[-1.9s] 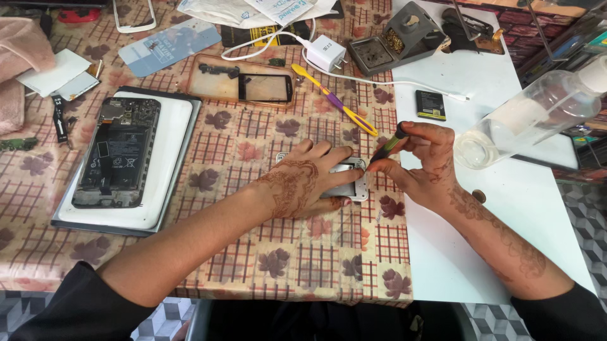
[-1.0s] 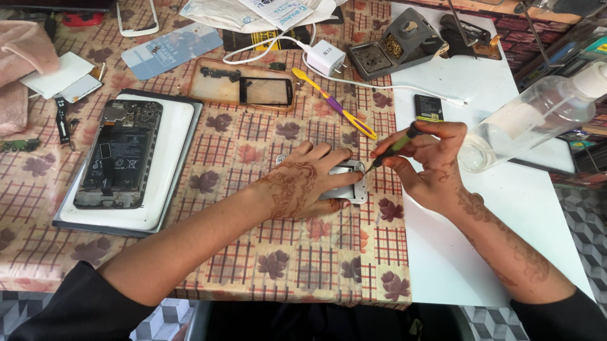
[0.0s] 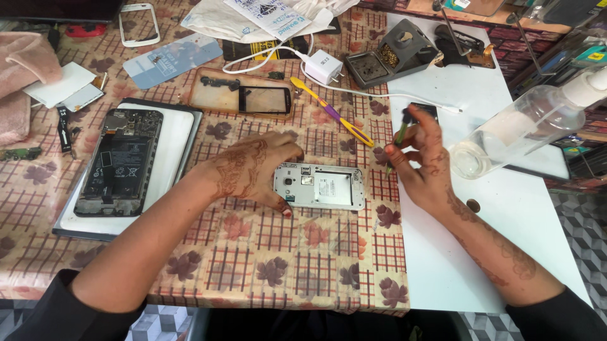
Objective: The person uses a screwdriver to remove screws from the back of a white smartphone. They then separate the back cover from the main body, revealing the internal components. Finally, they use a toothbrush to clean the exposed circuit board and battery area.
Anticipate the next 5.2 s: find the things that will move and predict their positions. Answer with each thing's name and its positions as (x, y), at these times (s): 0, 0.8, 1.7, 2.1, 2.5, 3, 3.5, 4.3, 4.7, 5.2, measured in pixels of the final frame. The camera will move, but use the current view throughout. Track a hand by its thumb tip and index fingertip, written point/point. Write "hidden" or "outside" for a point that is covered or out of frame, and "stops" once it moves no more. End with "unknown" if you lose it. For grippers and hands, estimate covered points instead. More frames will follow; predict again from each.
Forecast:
green and black screwdriver: (399, 138) (390, 140) (364, 133) (315, 132) (312, 138) (305, 147) (304, 146) (306, 143) stops
white smartphone: (320, 187) (333, 194) (335, 195) (331, 196) stops
left hand: (283, 218)/(294, 160) (298, 223)/(311, 170) (288, 218)/(298, 162) (285, 218)/(299, 147) (282, 221)/(300, 145) (283, 218)/(290, 167) (283, 218)/(292, 164) (292, 222)/(294, 164) (290, 219)/(291, 165) (291, 219)/(288, 165)
right hand: (390, 149)/(414, 108) (380, 163)/(409, 114) (353, 157)/(390, 99) (307, 153)/(332, 95) (305, 162)/(327, 105) (303, 168)/(313, 130) (300, 164)/(309, 125) (300, 162)/(315, 118) (301, 158)/(319, 111) (308, 154)/(317, 113)

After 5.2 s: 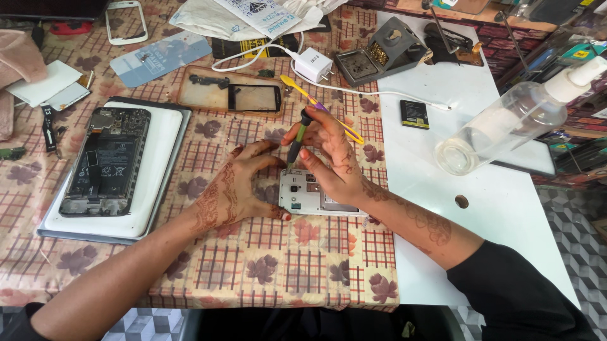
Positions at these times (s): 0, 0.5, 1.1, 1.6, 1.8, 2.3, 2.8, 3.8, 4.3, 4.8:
green and black screwdriver: (299, 140) (299, 140) (300, 137) (301, 140) (301, 141) (303, 140) (305, 138) (334, 146) (322, 156) (319, 159)
left hand: (283, 220)/(280, 165) (284, 220)/(279, 162) (283, 220)/(280, 167) (283, 221)/(280, 166) (284, 222)/(280, 165) (283, 220)/(281, 167) (280, 181)/(282, 168) (287, 218)/(280, 156) stops
right hand: (299, 155)/(307, 114) (293, 162)/(308, 114) (300, 153)/(312, 107) (303, 154)/(312, 114) (303, 154)/(313, 114) (304, 155)/(314, 114) (305, 152)/(321, 109) (335, 162)/(355, 117) (326, 171)/(337, 129) (321, 173)/(330, 134)

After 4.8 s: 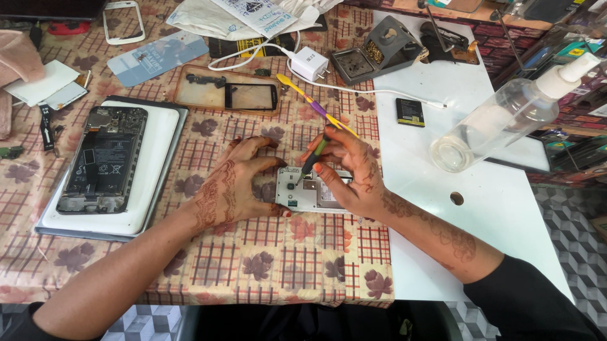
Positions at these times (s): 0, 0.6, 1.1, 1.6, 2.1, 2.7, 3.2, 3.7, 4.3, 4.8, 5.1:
green and black screwdriver: (315, 155) (312, 158) (311, 160) (315, 159) (315, 156) (313, 159) (317, 155) (319, 157) (324, 156) (350, 136) (357, 136)
left hand: (283, 218)/(277, 165) (283, 218)/(277, 161) (284, 217)/(277, 161) (283, 217)/(278, 164) (285, 218)/(278, 167) (286, 218)/(278, 165) (285, 219)/(279, 165) (287, 219)/(279, 165) (289, 195)/(289, 186) (291, 202)/(294, 193) (291, 195)/(295, 185)
right hand: (317, 169)/(325, 130) (311, 176)/(323, 140) (305, 180)/(318, 143) (309, 173)/(328, 133) (314, 172)/(328, 134) (309, 176)/(326, 137) (315, 170)/(339, 125) (317, 173)/(334, 133) (321, 170)/(347, 126) (342, 152)/(382, 111) (352, 153)/(399, 110)

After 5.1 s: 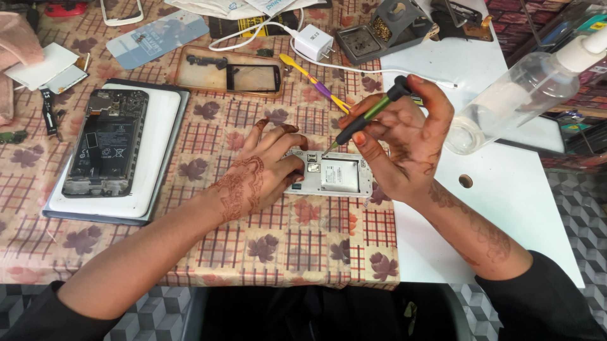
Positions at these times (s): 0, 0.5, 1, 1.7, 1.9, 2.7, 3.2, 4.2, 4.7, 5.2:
green and black screwdriver: (367, 116) (358, 156) (345, 162) (343, 163) (343, 163) (341, 166) (342, 162) stops
left hand: (297, 179)/(301, 169) (250, 156)/(267, 136) (253, 156)/(267, 138) (254, 155)/(268, 138) (255, 153)/(268, 134) (267, 156)/(263, 139) (297, 203)/(288, 144) (294, 207)/(293, 147) (299, 207)/(310, 187) (298, 209)/(309, 190)
right hand: (361, 134)/(412, 87) (358, 172)/(385, 127) (343, 179)/(360, 140) (342, 180)/(357, 143) (342, 179)/(356, 145) (341, 182)/(363, 148) (343, 179)/(358, 140) (339, 179)/(364, 139) stops

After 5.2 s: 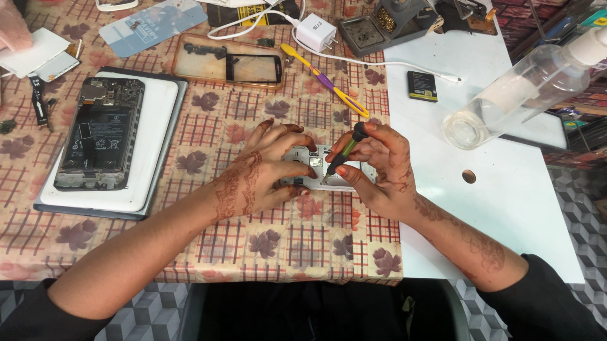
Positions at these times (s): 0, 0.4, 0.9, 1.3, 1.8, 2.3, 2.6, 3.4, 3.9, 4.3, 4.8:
green and black screwdriver: (345, 152) (347, 154) (365, 135) (370, 130) (426, 94) (428, 98) (424, 106) (401, 121) stops
left hand: (296, 200)/(307, 181) (308, 196)/(312, 188) (253, 143)/(270, 133) (250, 146)/(266, 134) (248, 149)/(268, 136) (244, 152)/(264, 146) stops
right hand: (340, 172)/(364, 128) (341, 173)/(372, 130) (356, 152)/(395, 104) (363, 146)/(401, 102) (411, 110)/(466, 63) (415, 116)/(461, 68) (414, 121)/(454, 74) (396, 133)/(438, 89) (391, 136)/(429, 93) (390, 139)/(428, 96) (390, 140)/(426, 98)

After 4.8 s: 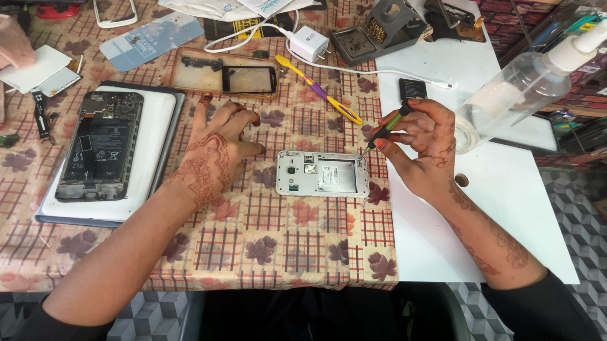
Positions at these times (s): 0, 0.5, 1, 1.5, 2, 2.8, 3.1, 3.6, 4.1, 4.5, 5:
left hand: (235, 161)/(257, 153) (237, 162)/(257, 153) (238, 165)/(258, 153) (245, 155)/(255, 139) (249, 154)/(256, 139) (234, 148)/(243, 134) (238, 146)/(247, 136) (255, 145)/(274, 136) (315, 159)/(328, 153) (343, 197)/(350, 159) (319, 201)/(333, 167)
right hand: (380, 145)/(413, 104) (380, 144)/(411, 104) (375, 141)/(414, 97) (384, 141)/(407, 103) (377, 142)/(410, 105) (380, 140)/(408, 95) (377, 138)/(416, 92) (375, 140)/(405, 88) (377, 137)/(409, 85) stops

